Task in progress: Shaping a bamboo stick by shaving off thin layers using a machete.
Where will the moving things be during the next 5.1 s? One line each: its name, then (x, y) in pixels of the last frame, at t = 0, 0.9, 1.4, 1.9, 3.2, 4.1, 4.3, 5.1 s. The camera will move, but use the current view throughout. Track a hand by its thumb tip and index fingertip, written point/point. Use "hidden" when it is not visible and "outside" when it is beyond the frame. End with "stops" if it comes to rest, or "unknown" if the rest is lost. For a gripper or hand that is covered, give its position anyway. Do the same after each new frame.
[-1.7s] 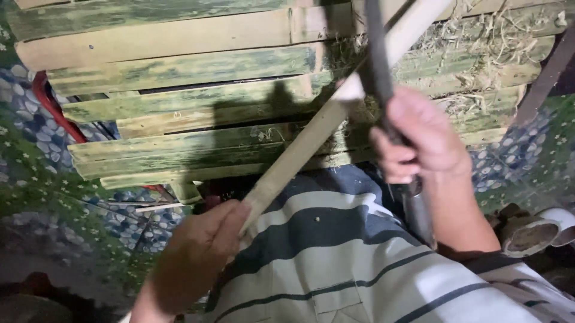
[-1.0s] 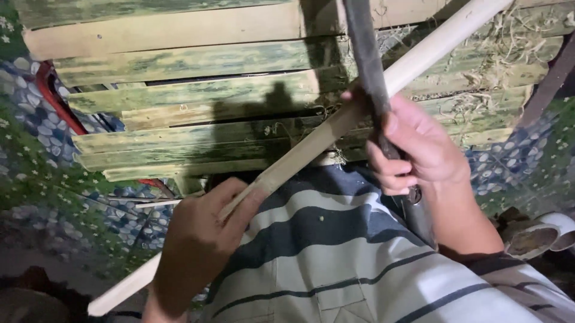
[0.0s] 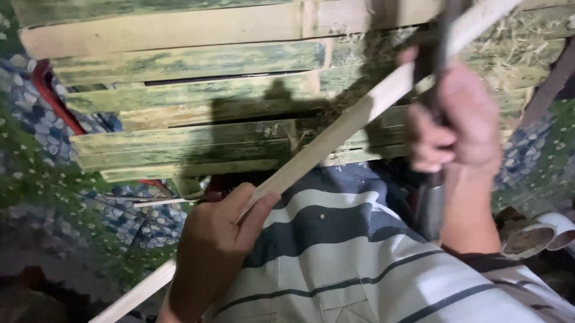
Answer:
long pale bamboo strip: (305, 160) (298, 168) (305, 175) (279, 159) (325, 135) (328, 138) (329, 137) (334, 136)
dark steel machete: (438, 67) (431, 64) (495, 41) (464, 60) (387, 77) (362, 90) (362, 89) (395, 74)
left hand: (270, 202)/(258, 222) (261, 213)/(252, 227) (265, 217)/(256, 227) (251, 212)/(242, 228) (287, 181)/(286, 190) (297, 175)/(298, 173) (298, 174)/(298, 173) (295, 181)/(295, 185)
right hand: (441, 82)/(400, 61) (443, 73)/(404, 61) (504, 41)/(456, 28) (473, 62)/(426, 37) (393, 103)/(354, 76) (376, 122)/(353, 116) (375, 120)/(346, 107) (404, 101)/(377, 85)

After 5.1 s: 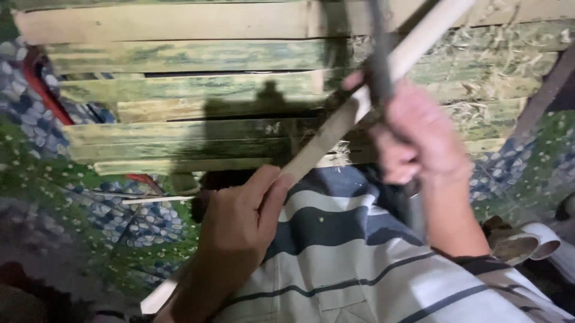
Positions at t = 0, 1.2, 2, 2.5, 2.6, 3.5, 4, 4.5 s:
long pale bamboo strip: (323, 141) (314, 152) (311, 157) (318, 162) (314, 163) (311, 158) (307, 158) (309, 142)
dark steel machete: (383, 79) (357, 84) (371, 78) (414, 62) (400, 66) (382, 75) (375, 72) (359, 79)
left hand: (285, 186)/(285, 191) (277, 193)/(280, 213) (266, 203)/(275, 222) (269, 205)/(280, 227) (267, 205)/(275, 229) (257, 212)/(269, 234) (253, 210)/(265, 233) (274, 185)/(274, 202)
right hand: (392, 107)/(365, 90) (369, 121)/(342, 106) (382, 107)/(349, 97) (413, 81)/(371, 68) (399, 95)/(361, 79) (392, 102)/(353, 86) (387, 100)/(350, 88) (363, 107)/(345, 99)

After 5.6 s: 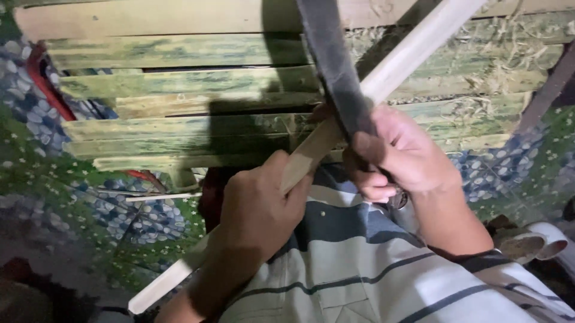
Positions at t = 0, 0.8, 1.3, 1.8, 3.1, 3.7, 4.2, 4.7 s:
long pale bamboo strip: (319, 144) (303, 154) (301, 156) (302, 159) (301, 163) (295, 160) (297, 165) (303, 166)
dark steel machete: (348, 100) (344, 103) (333, 111) (352, 97) (392, 76) (356, 93) (387, 77) (436, 54)
left hand: (304, 177)/(292, 173) (290, 190)/(272, 200) (294, 194)/(283, 203) (294, 194)/(281, 205) (288, 203)/(284, 211) (279, 207)/(276, 208) (280, 209)/(276, 213) (279, 214)/(273, 216)
right hand: (357, 145)/(374, 169) (349, 145)/(372, 176) (347, 153)/(352, 167) (359, 139)/(343, 130) (387, 103)/(347, 82) (367, 130)/(355, 125) (393, 108)/(352, 86) (435, 77)/(390, 56)

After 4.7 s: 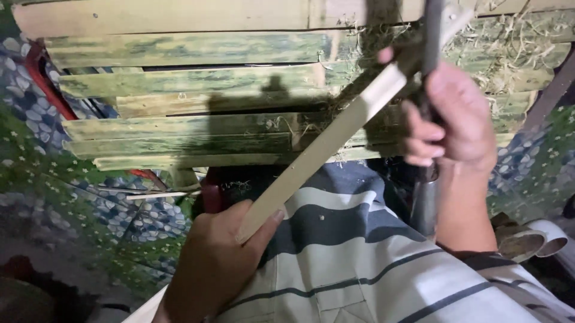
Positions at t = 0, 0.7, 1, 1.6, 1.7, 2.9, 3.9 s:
long pale bamboo strip: (299, 170) (295, 172) (300, 188) (287, 171) (303, 168) (312, 151) (309, 150)
dark steel machete: (430, 58) (422, 65) (538, 48) (402, 81) (371, 88) (336, 112) (336, 114)
left hand: (276, 219)/(269, 221) (271, 221)/(259, 234) (275, 233)/(259, 236) (259, 200)/(269, 212) (275, 197)/(284, 202) (279, 175)/(285, 205) (282, 165)/(280, 209)
right hand: (430, 81)/(386, 60) (428, 83)/(386, 63) (553, 46)/(520, 32) (408, 92)/(363, 60) (381, 107)/(335, 81) (359, 147)/(370, 160) (355, 147)/(324, 130)

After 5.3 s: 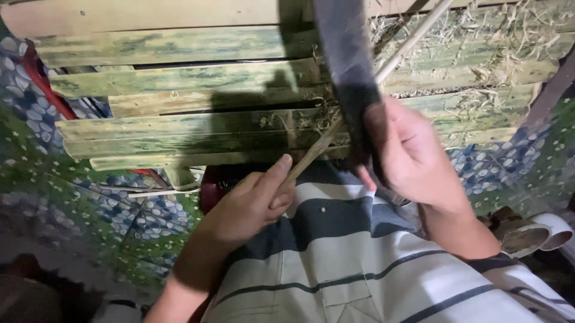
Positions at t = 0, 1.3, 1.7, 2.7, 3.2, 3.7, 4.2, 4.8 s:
long pale bamboo strip: (316, 150) (307, 150) (308, 152) (300, 149) (302, 149) stops
dark steel machete: (358, 94) (359, 98) (353, 101) (339, 102) (348, 102) (371, 88) (364, 93) (391, 74)
left hand: (284, 162)/(271, 211) (286, 192)/(264, 226) (289, 191)/(280, 216) (278, 186)/(274, 214) (280, 188)/(270, 217) stops
right hand: (367, 117)/(356, 142) (357, 173)/(362, 159) (344, 165)/(351, 148) (348, 141)/(346, 155) (354, 142)/(361, 160) (367, 121)/(370, 141) (370, 128)/(370, 145) (384, 103)/(383, 121)

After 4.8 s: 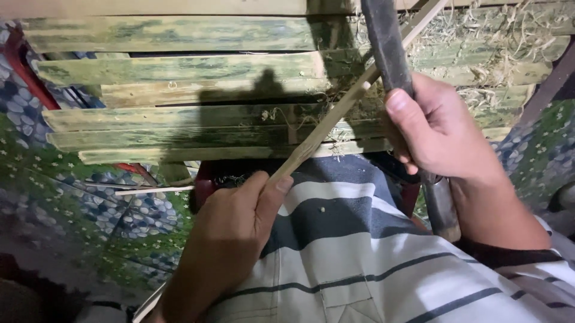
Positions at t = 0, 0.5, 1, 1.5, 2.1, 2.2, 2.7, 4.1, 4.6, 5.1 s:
long pale bamboo strip: (307, 146) (306, 148) (303, 149) (302, 147) (297, 149) (297, 149) (293, 150) (294, 152) (297, 162) (297, 162)
dark steel machete: (394, 70) (386, 78) (410, 55) (419, 44) (413, 49) (448, 25) (428, 36) (437, 57) (453, 44) (456, 41)
left hand: (282, 186)/(269, 219) (281, 187)/(267, 220) (281, 189)/(267, 217) (281, 189)/(265, 214) (272, 194)/(257, 219) (267, 194)/(255, 218) (271, 195)/(256, 204) (252, 210)/(244, 217) (256, 218)/(242, 226) (256, 215)/(243, 222)
right hand: (388, 100)/(385, 118) (386, 109)/(391, 125) (402, 82)/(405, 106) (411, 71)/(417, 99) (415, 76)/(416, 98) (438, 46)/(440, 80) (419, 61)/(425, 91) (428, 87)/(443, 115) (444, 72)/(451, 112) (446, 67)/(455, 110)

